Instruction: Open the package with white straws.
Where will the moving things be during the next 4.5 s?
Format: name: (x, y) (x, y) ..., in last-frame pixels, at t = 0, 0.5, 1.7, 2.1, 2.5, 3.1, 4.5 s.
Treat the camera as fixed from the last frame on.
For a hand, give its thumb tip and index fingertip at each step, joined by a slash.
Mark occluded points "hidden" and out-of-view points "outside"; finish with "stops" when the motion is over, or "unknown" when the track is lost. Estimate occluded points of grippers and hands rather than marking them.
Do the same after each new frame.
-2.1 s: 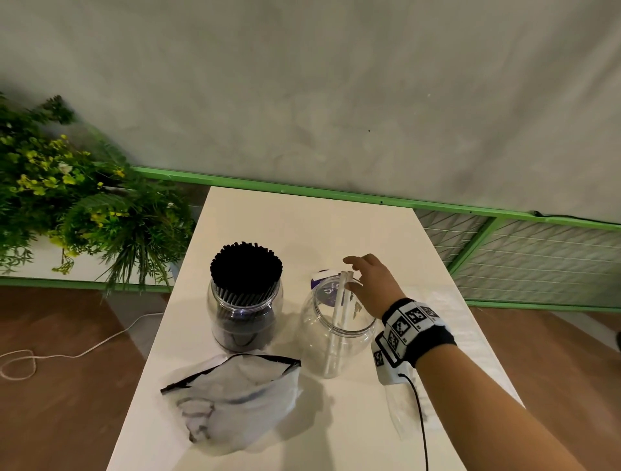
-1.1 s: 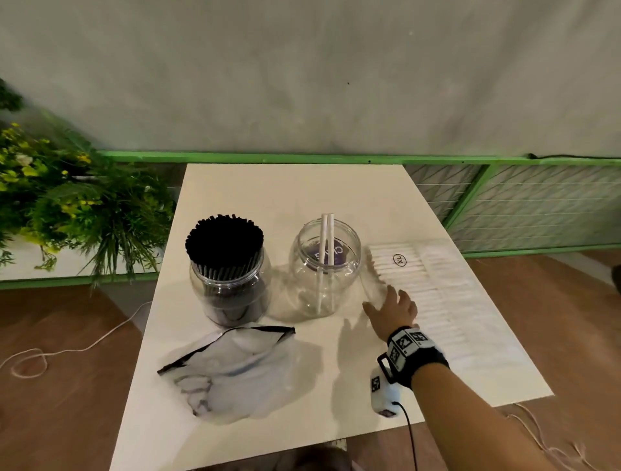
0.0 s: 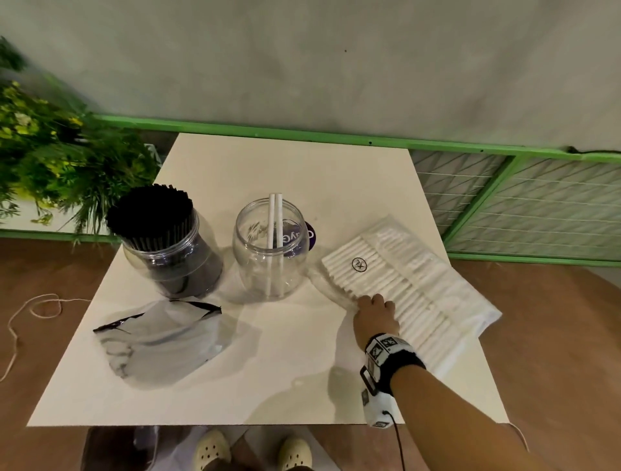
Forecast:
clear zip bag of white straws: hidden hidden (359, 302) (366, 304) (331, 311) (332, 305) (363, 208)

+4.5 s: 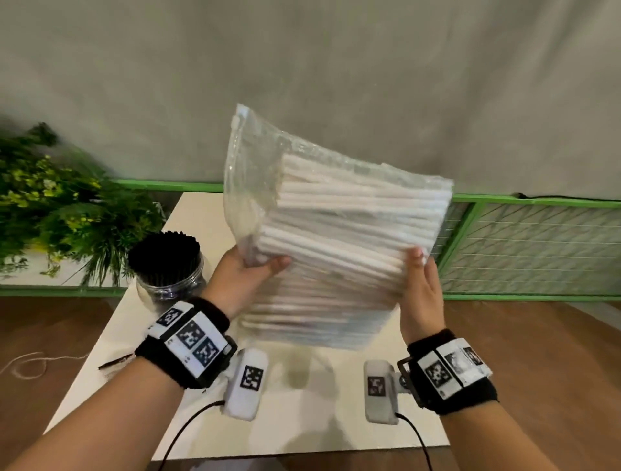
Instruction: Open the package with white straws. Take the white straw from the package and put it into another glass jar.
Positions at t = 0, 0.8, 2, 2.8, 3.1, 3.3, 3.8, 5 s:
clear zip bag of white straws: (335, 238) (320, 260) (315, 299) (314, 299) (318, 293) (313, 307) (319, 308) (177, 257)
left hand: (290, 259)/(286, 243) (272, 267)/(275, 268) (245, 272)/(258, 273) (242, 265)/(263, 272) (245, 268)/(254, 270) (250, 288)/(249, 289) (269, 283)/(267, 285) (171, 290)/(154, 252)
right hand: (421, 243)/(412, 239) (408, 239)/(398, 243) (400, 249)/(382, 243) (397, 242)/(385, 239) (411, 241)/(402, 246) (404, 248)/(399, 253) (311, 294)/(343, 233) (196, 282)/(195, 271)

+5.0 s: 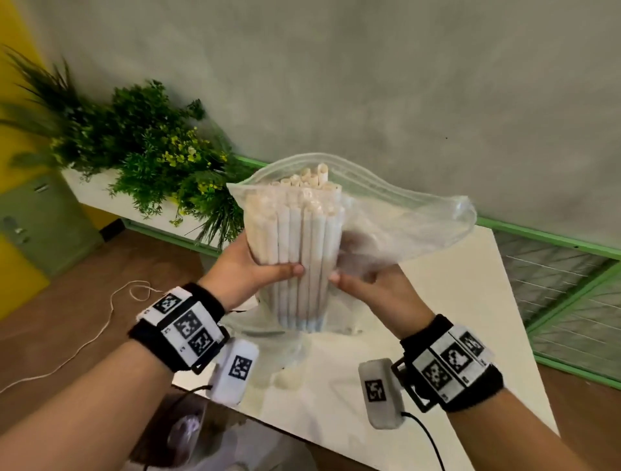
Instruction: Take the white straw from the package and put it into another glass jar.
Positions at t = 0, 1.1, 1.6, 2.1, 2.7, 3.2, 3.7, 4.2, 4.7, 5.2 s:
clear zip bag of white straws: (315, 243) (263, 288) (264, 289) (267, 293) (265, 289) (261, 290) (262, 295) (256, 290) (252, 297) (255, 293)
left hand: (307, 272)/(292, 232) (234, 277)/(230, 235) (212, 273)/(213, 277) (225, 260)/(229, 240) (230, 250)/(224, 259) (227, 259)/(233, 258) (227, 252)/(234, 242) (260, 285)/(278, 254) (262, 284)/(273, 246) (266, 294)/(268, 232)
right hand: (331, 270)/(328, 260) (269, 317)/(282, 308) (266, 310)/(283, 309) (276, 312)/(282, 313) (271, 310)/(280, 314) (268, 310)/(274, 303) (272, 311)/(280, 308) (309, 303)/(347, 261) (289, 281)/(295, 269) (248, 302)/(289, 247)

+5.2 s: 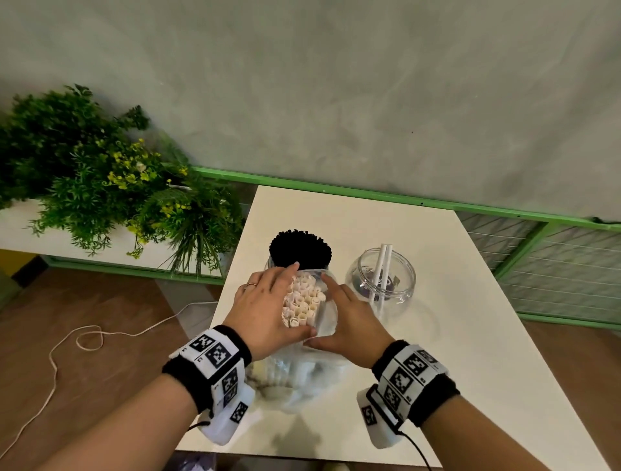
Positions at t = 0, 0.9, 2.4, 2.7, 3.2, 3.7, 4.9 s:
clear zip bag of white straws: (303, 330) (291, 341) (293, 350) (293, 347) (290, 346) (291, 346) (296, 359)
left hand: (319, 330)/(298, 259) (259, 308)/(260, 294) (243, 353)/(254, 340) (236, 340)/(244, 341) (252, 333)/(246, 344) (242, 346)/(243, 349) (319, 322)/(324, 310)
right hand: (300, 343)/(321, 271) (295, 361)/(310, 290) (306, 377)/(328, 325) (306, 380)/(328, 334) (306, 381)/(323, 336) (310, 382)/(325, 341) (322, 405)/(328, 406)

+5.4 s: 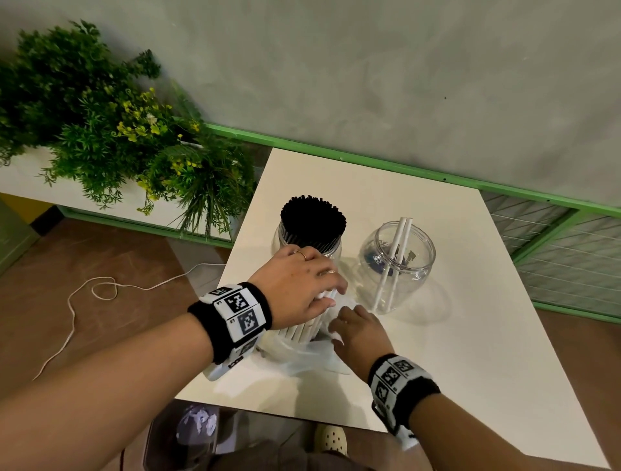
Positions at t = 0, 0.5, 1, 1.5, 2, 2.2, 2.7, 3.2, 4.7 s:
clear zip bag of white straws: (306, 338) (302, 343) (309, 341) (305, 341) (307, 339) (298, 339) (301, 337) (303, 338) (303, 325)
left hand: (335, 301)/(341, 291) (332, 306)/(339, 296) (331, 302)/(339, 292) (332, 301)/(339, 291) (330, 299)/(338, 289) (331, 299)/(338, 288) (322, 297)/(332, 281) (323, 299)/(334, 284) (314, 295)/(311, 243)
right hand: (334, 355)/(329, 339) (322, 377)/(326, 307) (329, 374)/(339, 305) (325, 344)/(325, 321) (320, 328)/(332, 295) (305, 368)/(324, 296) (317, 361)/(334, 308) (328, 361)/(339, 300) (300, 310)/(309, 275)

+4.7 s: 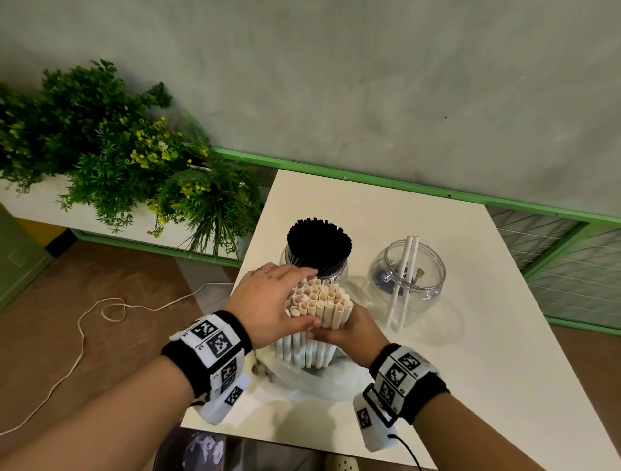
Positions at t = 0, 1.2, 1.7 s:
clear zip bag of white straws: (310, 350) (310, 359) (310, 362)
left hand: (321, 319)/(317, 266) (330, 303)/(328, 292) (332, 308)/(326, 297)
right hand: (307, 335)/(315, 298) (335, 312)/(342, 301) (348, 301)/(348, 281)

